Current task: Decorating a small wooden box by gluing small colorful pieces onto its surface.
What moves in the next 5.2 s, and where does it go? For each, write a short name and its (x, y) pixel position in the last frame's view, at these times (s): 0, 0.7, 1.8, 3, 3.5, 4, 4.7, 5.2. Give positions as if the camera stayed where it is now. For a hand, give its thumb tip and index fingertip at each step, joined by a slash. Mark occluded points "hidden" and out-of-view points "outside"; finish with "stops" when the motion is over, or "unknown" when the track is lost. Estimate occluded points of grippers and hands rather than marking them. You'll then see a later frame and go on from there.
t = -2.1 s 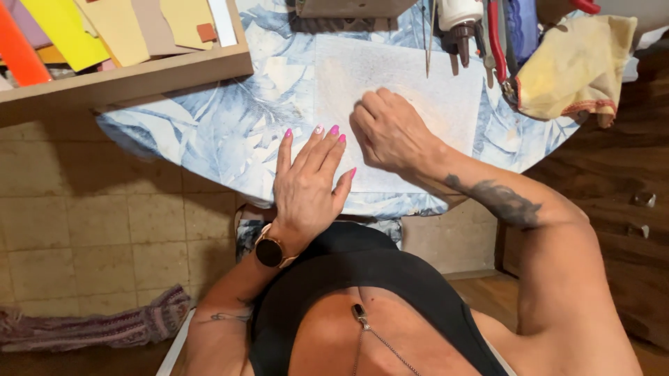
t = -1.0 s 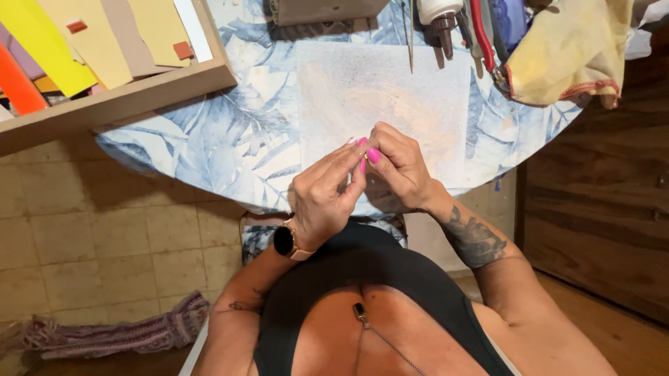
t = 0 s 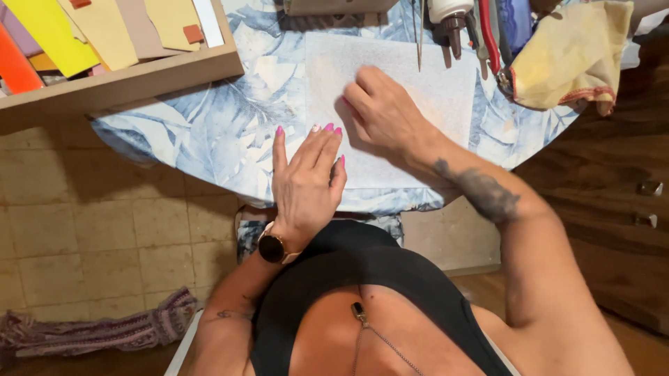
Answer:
left hand: (336, 158)/(340, 136) (339, 157)/(341, 131) (373, 161)/(382, 143) (345, 158)/(345, 137) (378, 159)/(381, 137) (379, 152)/(380, 135) (373, 154)/(379, 141) (354, 164)/(357, 140)
right hand: (342, 98)/(358, 106) (335, 114)/(343, 111) (382, 148)/(376, 160) (396, 143)/(395, 137) (386, 137)/(374, 150) (384, 139)/(376, 162) (380, 141)/(372, 161) (375, 143)/(366, 158)

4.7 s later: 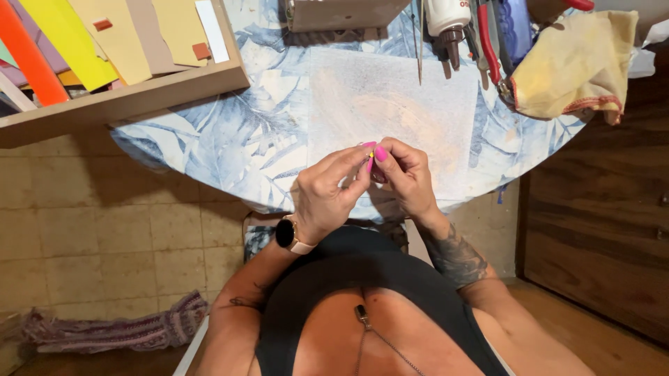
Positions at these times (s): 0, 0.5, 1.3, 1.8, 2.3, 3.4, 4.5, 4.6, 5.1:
tiny yellow mosaic piece: (371, 155) (368, 153) hidden hidden hidden (415, 114) hidden hidden (400, 44)
white Congo glue bottle: (446, 17) (446, 17) (446, 17) (446, 17) (446, 17) (446, 17) outside outside outside
left hand: (369, 161)/(374, 149) (351, 170)/(354, 148) (336, 172)/(339, 150) (353, 156)/(359, 126) (384, 151)/(386, 136) (416, 116)/(414, 115) (410, 68)/(395, 77) (403, 71)/(400, 62) (397, 51)/(392, 42)
right hand: (378, 149)/(370, 168) (373, 151)/(365, 164) (340, 131)/(350, 127) (391, 120)/(390, 137) (395, 125)/(393, 137) (429, 123)/(414, 110) (417, 11)/outside (420, 3)/outside outside

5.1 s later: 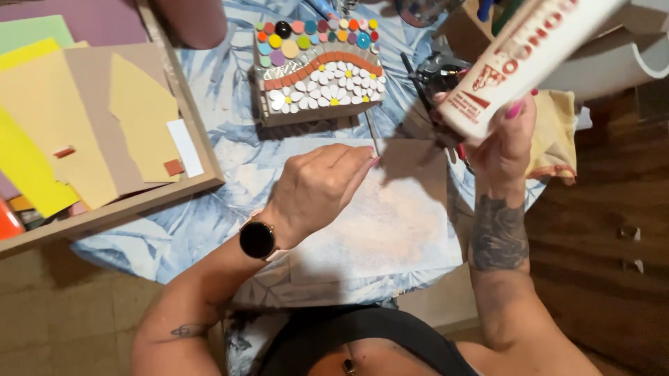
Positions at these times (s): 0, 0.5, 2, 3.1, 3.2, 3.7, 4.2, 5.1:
white Congo glue bottle: (528, 57) (539, 95) (527, 99) (524, 104) (524, 105) (523, 107) (526, 108) (459, 59)
left hand: (372, 161)/(367, 154) (370, 161)/(365, 162) (372, 159)/(363, 166) (373, 159)/(360, 172) (375, 159)/(360, 171) (375, 160)/(363, 166) (379, 160)/(364, 170) (383, 176)/(386, 162)
right hand: (510, 114)/(490, 67) (488, 148)/(505, 82) (487, 146)/(488, 82) (490, 146)/(492, 82) (491, 147)/(495, 83) (487, 148)/(516, 87) (492, 150)/(512, 88) (460, 80)/(446, 65)

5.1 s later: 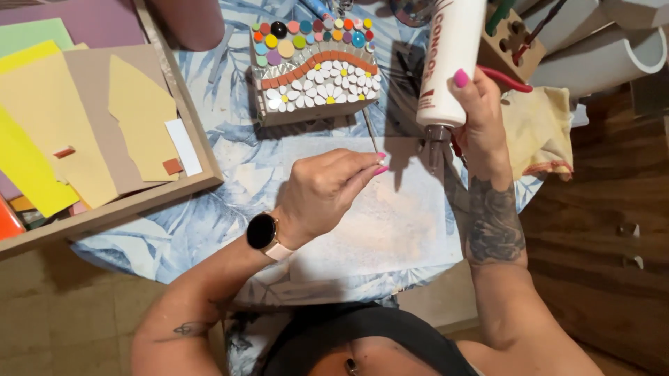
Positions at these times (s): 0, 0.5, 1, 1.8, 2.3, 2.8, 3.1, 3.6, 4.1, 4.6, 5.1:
tiny yellow mosaic piece: (379, 162) hidden hidden hidden hidden (358, 131) (325, 94) (295, 94) stops
white Congo glue bottle: (452, 57) (394, 44) (375, 23) stops
left hand: (379, 173)/(381, 160) (363, 159)/(384, 156) (345, 135)/(364, 144) (349, 142)/(365, 143) (348, 143)/(363, 142) (323, 125)/(369, 137) (361, 156)/(376, 164) (375, 199)/(378, 189) (377, 202)/(375, 196) stops
right hand: (454, 78)/(439, 64) (387, 82)/(427, 49) (354, 136)/(360, 123) (359, 136)/(362, 130) (358, 136)/(364, 127) (358, 128)/(368, 120) (325, 98)/(332, 83) (297, 96)/(303, 87) (294, 97)/(297, 85) (296, 91)/(295, 84) (302, 90)/(296, 85)

